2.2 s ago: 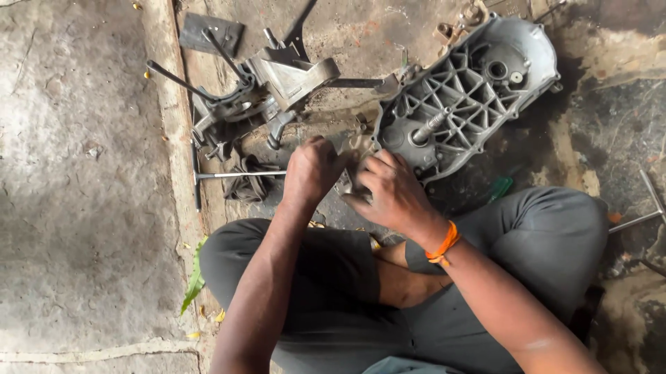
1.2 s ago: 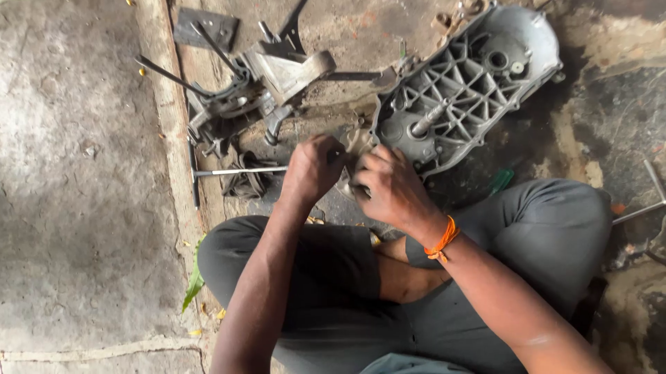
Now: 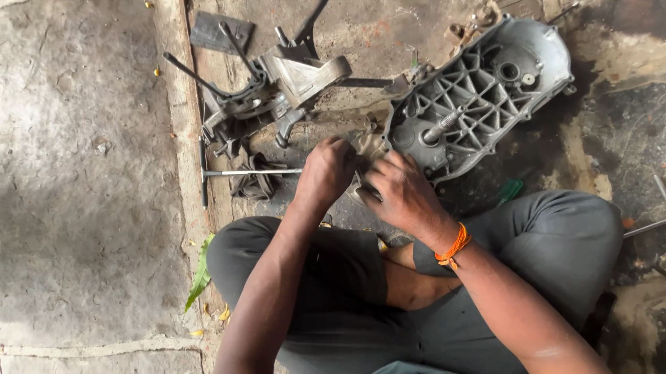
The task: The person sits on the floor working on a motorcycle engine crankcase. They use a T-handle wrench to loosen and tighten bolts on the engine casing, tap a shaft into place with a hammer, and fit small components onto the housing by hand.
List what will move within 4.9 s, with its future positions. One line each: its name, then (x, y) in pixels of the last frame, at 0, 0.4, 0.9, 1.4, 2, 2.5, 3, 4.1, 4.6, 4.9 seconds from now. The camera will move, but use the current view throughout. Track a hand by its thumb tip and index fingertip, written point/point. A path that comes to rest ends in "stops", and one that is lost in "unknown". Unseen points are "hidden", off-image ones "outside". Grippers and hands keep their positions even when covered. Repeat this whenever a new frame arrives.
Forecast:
left hand: (355, 160)/(353, 154) (355, 159)/(357, 152) (356, 166)/(351, 147) (333, 147)/(331, 139) (340, 151)/(338, 144) (366, 160)/(356, 159) (348, 170)/(366, 164) (361, 159)/(358, 155) (365, 160)/(353, 149) (355, 166)/(357, 163)
right hand: (360, 193)/(367, 183) (365, 180)/(369, 173) (370, 162)/(364, 150) (347, 168)/(358, 157) (351, 166)/(361, 157) (386, 170)/(392, 138) (384, 193)/(397, 123) (368, 197)/(371, 136) (383, 188)/(388, 138) (385, 182)/(391, 142)

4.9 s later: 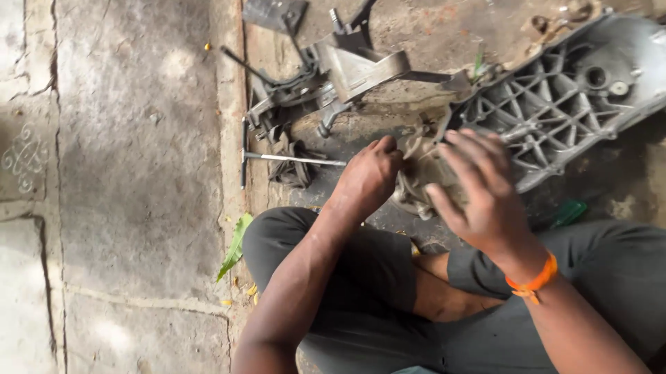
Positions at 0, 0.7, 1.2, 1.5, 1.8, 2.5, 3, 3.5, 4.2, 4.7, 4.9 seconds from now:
left hand: (395, 168)/(397, 165) (401, 167)/(405, 162) (401, 165)/(407, 160) (402, 164)/(401, 163) (411, 164)/(402, 157) (408, 159)/(408, 147) (403, 151)/(400, 147) (409, 147)/(407, 145) (417, 138)/(413, 127) (423, 151)/(419, 138) (422, 144)/(410, 131)
right hand: (426, 189)/(438, 149) (419, 186)/(424, 162) (418, 189)/(420, 161) (419, 186)/(423, 157) (421, 188)/(427, 159) (415, 189)/(417, 164) (416, 184)/(418, 162) (418, 180)/(420, 161) (428, 179)/(430, 164) (433, 185)/(437, 163) (432, 190)/(439, 162)

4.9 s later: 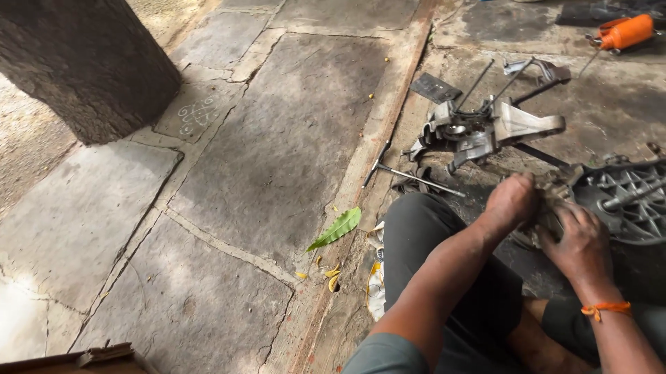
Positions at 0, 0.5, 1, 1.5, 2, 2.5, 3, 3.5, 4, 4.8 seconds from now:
left hand: (534, 195)/(525, 183) (531, 200)/(529, 199) (567, 189)/(555, 181) (576, 191)/(573, 185) (563, 191)/(569, 184) (555, 192)/(553, 189) (563, 192)/(552, 188) (558, 192)/(551, 189) (555, 191)/(556, 188) (554, 190)/(549, 190)
right hand: (540, 226)/(556, 204) (537, 224)/(551, 202) (584, 203)/(587, 195) (581, 207)/(590, 202) (584, 204)/(594, 201) (582, 207)/(586, 196) (593, 198)/(596, 190) (599, 196)/(601, 187) (596, 196)/(597, 187) (591, 198)/(594, 190)

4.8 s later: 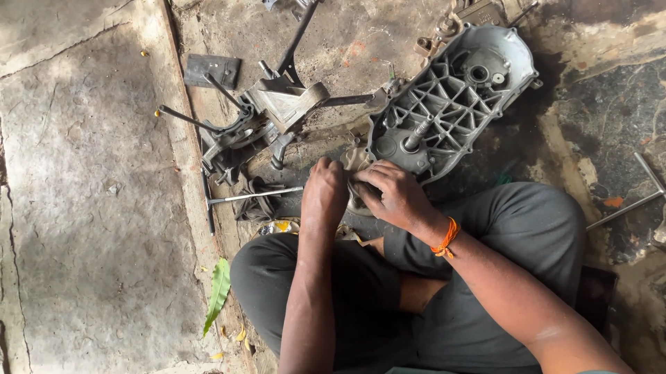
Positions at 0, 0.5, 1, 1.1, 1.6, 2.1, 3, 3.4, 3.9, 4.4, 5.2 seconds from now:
T-handle wrench with black grip: (246, 196) (246, 196) (246, 196) (246, 196) (246, 196) (246, 196) (175, 271) (216, 220) (352, 131) (347, 129) (371, 113)
left hand: (342, 173)/(340, 173) (340, 174)/(347, 167) (346, 171)/(347, 167) (347, 171)/(339, 167) (342, 173)/(346, 168) (282, 163)/(276, 165) (194, 285)/(178, 285) (283, 202)/(289, 192) (362, 174)/(357, 164) (362, 166)/(358, 163) (367, 170)/(344, 162)
right hand: (357, 187)/(356, 177) (358, 187)/(356, 178) (357, 187)/(355, 178) (357, 186)/(355, 178) (356, 188)/(355, 180) (355, 189)/(355, 182) (360, 192)/(360, 183) (325, 224)/(367, 177) (342, 118)/(318, 71) (338, 89)/(304, 78) (375, 53)/(378, 17)

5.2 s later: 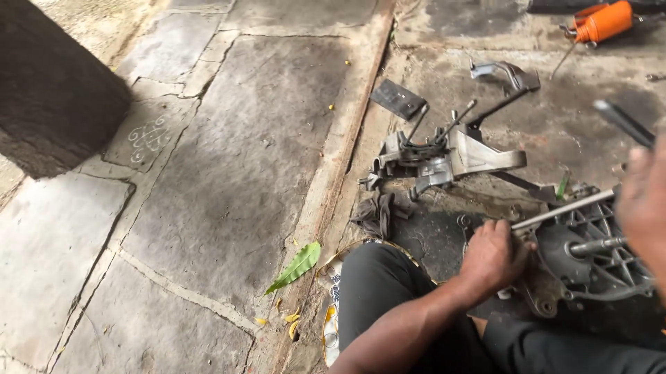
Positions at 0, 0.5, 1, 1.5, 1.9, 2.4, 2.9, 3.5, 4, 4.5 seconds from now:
T-handle wrench with black grip: (583, 203) (574, 203) (584, 199) (608, 191) (610, 220) (600, 198) (582, 202) (622, 290) (622, 276) (623, 254)
left hand: (534, 246)/(507, 227) (534, 230)/(511, 235) (543, 228)/(523, 234) (535, 230)/(521, 235) (546, 245)/(531, 239) (532, 244)/(496, 224) (484, 239)/(495, 242) (484, 245)/(478, 235) (514, 274)/(501, 250) (515, 267)/(504, 257)

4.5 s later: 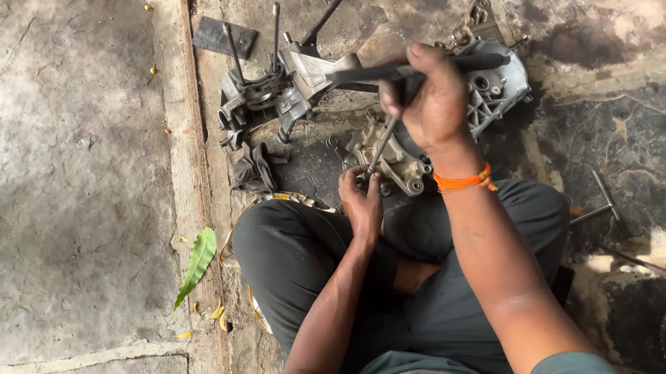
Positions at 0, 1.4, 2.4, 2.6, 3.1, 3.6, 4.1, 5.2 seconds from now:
T-handle wrench with black grip: (391, 127) (425, 128) (393, 140) (389, 143) (429, 127) (510, 72) (498, 81) (519, 28)
left hand: (376, 174)/(366, 170) (360, 179)/(330, 170) (352, 169)/(341, 176) (353, 173)/(333, 173) (400, 160)/(399, 145) (450, 108)/(454, 98) (444, 118)/(443, 121) outside
right hand: (421, 52)/(380, 74) (383, 101)/(403, 101) (392, 68)/(413, 98) (393, 72)/(421, 97) (427, 74)/(454, 81) (533, 40)/(555, 40) (539, 29)/outside (517, 60)/(530, 56)

